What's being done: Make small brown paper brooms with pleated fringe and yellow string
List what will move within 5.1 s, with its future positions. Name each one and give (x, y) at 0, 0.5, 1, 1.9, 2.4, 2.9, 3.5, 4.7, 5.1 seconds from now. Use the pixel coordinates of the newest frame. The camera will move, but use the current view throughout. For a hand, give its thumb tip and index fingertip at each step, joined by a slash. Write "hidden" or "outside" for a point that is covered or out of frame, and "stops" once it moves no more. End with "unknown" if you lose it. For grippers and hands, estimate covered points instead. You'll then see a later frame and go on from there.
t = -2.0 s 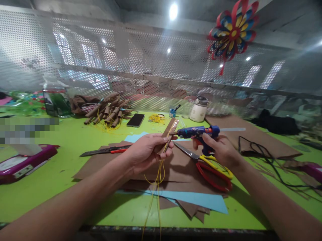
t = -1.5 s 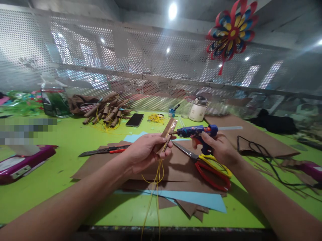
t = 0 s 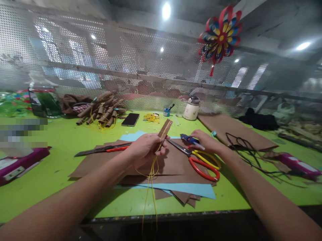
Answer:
pleated brown paper bundle with yellow string: (163, 135) (170, 142) (172, 155) (169, 155) (170, 152) (171, 150) (169, 150) (168, 153) (161, 143)
left hand: (163, 140)/(170, 139) (169, 150)/(175, 150) (172, 159)/(180, 163) (176, 149)/(177, 159) (178, 149)/(172, 161) (176, 149)/(174, 158) (175, 150)/(174, 157) (170, 146)/(174, 148) (163, 137)/(168, 137)
right hand: (192, 146)/(189, 141) (187, 135)/(182, 124) (184, 154)/(180, 151) (183, 151)/(179, 150) (179, 144)/(177, 137) (182, 140)/(180, 137) (178, 144)/(176, 137) (179, 136)/(178, 134) (177, 137)/(181, 147)

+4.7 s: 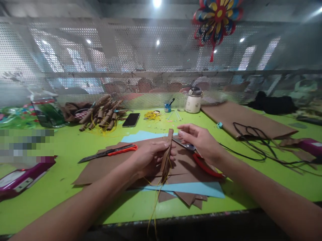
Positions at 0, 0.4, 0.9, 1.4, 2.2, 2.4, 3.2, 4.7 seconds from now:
pleated brown paper bundle with yellow string: (168, 153) (160, 143) (157, 138) (156, 135) (163, 139) (154, 132) (150, 129) (155, 134)
left hand: (170, 146)/(174, 147) (161, 136)/(166, 136) (156, 133)/(161, 133) (156, 131)/(160, 132) (165, 134)/(167, 136) (156, 128)/(159, 131) (149, 126)/(154, 128) (154, 129)/(160, 134)
right hand: (178, 134)/(177, 131) (176, 136)/(181, 146) (180, 132)/(184, 143) (168, 155)/(167, 155) (170, 152)/(174, 153) (164, 165)/(165, 171) (162, 185)/(166, 195) (202, 126)/(206, 131)

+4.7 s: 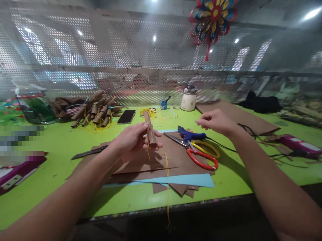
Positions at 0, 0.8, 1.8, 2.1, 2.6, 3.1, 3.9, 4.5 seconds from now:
pleated brown paper bundle with yellow string: (150, 130) (153, 135) (156, 137) stops
blue hot glue gun: (191, 136) (187, 135) (183, 128) (183, 130) (183, 131) (183, 133) (183, 135) (182, 136)
left hand: (149, 125)/(155, 130) (153, 130)/(158, 137) (158, 134)/(160, 140) (158, 134)/(160, 141) (158, 134)/(160, 140) (159, 135)/(160, 141) (159, 134)/(162, 140) (159, 135)/(163, 141)
right hand: (195, 123)/(199, 128) (194, 137)/(190, 134) (191, 133)/(191, 143) (191, 134)/(192, 145) (192, 135)/(192, 145) (192, 137)/(194, 151) (193, 138)/(196, 152) (192, 139)/(197, 152)

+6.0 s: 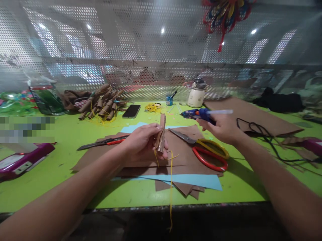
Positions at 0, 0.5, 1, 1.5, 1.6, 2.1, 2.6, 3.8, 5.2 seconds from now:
pleated brown paper bundle with yellow string: (161, 133) (160, 130) (161, 127) (160, 130) (160, 130) (159, 132) (158, 133) (158, 136) (159, 144)
blue hot glue gun: (200, 116) (202, 136) stops
left hand: (163, 129)/(164, 136) (164, 127)/(161, 131) (162, 126)/(159, 132) (163, 126)/(161, 131) (163, 126)/(161, 131) (162, 129)/(162, 133) (161, 128)/(159, 132) (161, 130)/(163, 132) (167, 134)/(183, 137)
right hand: (197, 121)/(199, 125) (188, 127)/(184, 122) (159, 142)/(160, 127) (161, 144)/(161, 128) (161, 144)/(161, 127) (162, 146)/(156, 132) (163, 147)/(157, 137) (159, 164)/(155, 142) (180, 128)/(174, 118)

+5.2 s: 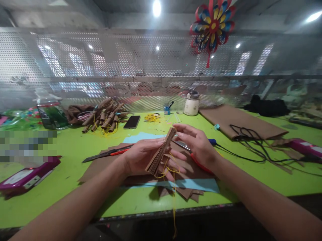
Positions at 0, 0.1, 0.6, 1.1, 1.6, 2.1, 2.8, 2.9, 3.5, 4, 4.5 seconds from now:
pleated brown paper bundle with yellow string: (161, 151) (162, 153) (163, 155) (160, 150) (158, 146) (165, 151) (146, 135) (147, 135) (150, 139) (135, 124) (138, 127)
left hand: (167, 142)/(181, 144) (169, 144)/(182, 145) (168, 145)/(180, 145) (166, 143)/(176, 149) (164, 143)/(161, 150) (171, 144)/(170, 158) (151, 127)/(158, 131) (153, 128)/(158, 130) (154, 130)/(156, 139) (136, 114)/(145, 118) (137, 120)/(143, 120)
right hand: (178, 136)/(173, 128) (181, 138)/(174, 125) (179, 135)/(179, 138) (186, 128)/(188, 133) (200, 131)/(203, 135) (205, 117)/(207, 124) (196, 129)/(197, 133) (199, 122)/(201, 125) (199, 116)/(199, 118) (185, 131)/(183, 124) (141, 166)/(139, 158)

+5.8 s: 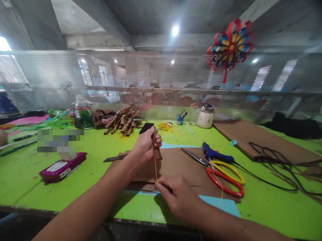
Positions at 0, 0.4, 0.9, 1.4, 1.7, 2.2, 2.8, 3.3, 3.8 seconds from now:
pleated brown paper bundle with yellow string: (155, 144) (154, 144) (146, 139) (155, 142) (160, 149) (163, 155) (161, 152) (160, 153) (165, 156)
left hand: (155, 128)/(157, 131) (153, 129)/(152, 132) (144, 125)/(144, 128) (160, 126)/(164, 130) (168, 133)/(173, 139) (177, 145)/(179, 147) (175, 141)/(176, 145) (174, 138)/(176, 142) (180, 144)/(173, 152)
right hand: (159, 187)/(163, 197) (158, 193)/(166, 205) outside (187, 193)/(189, 212) (173, 141)/(171, 130) (212, 118)/(205, 114) (192, 131)/(191, 135) (189, 142)/(191, 145) (208, 126)/(210, 131)

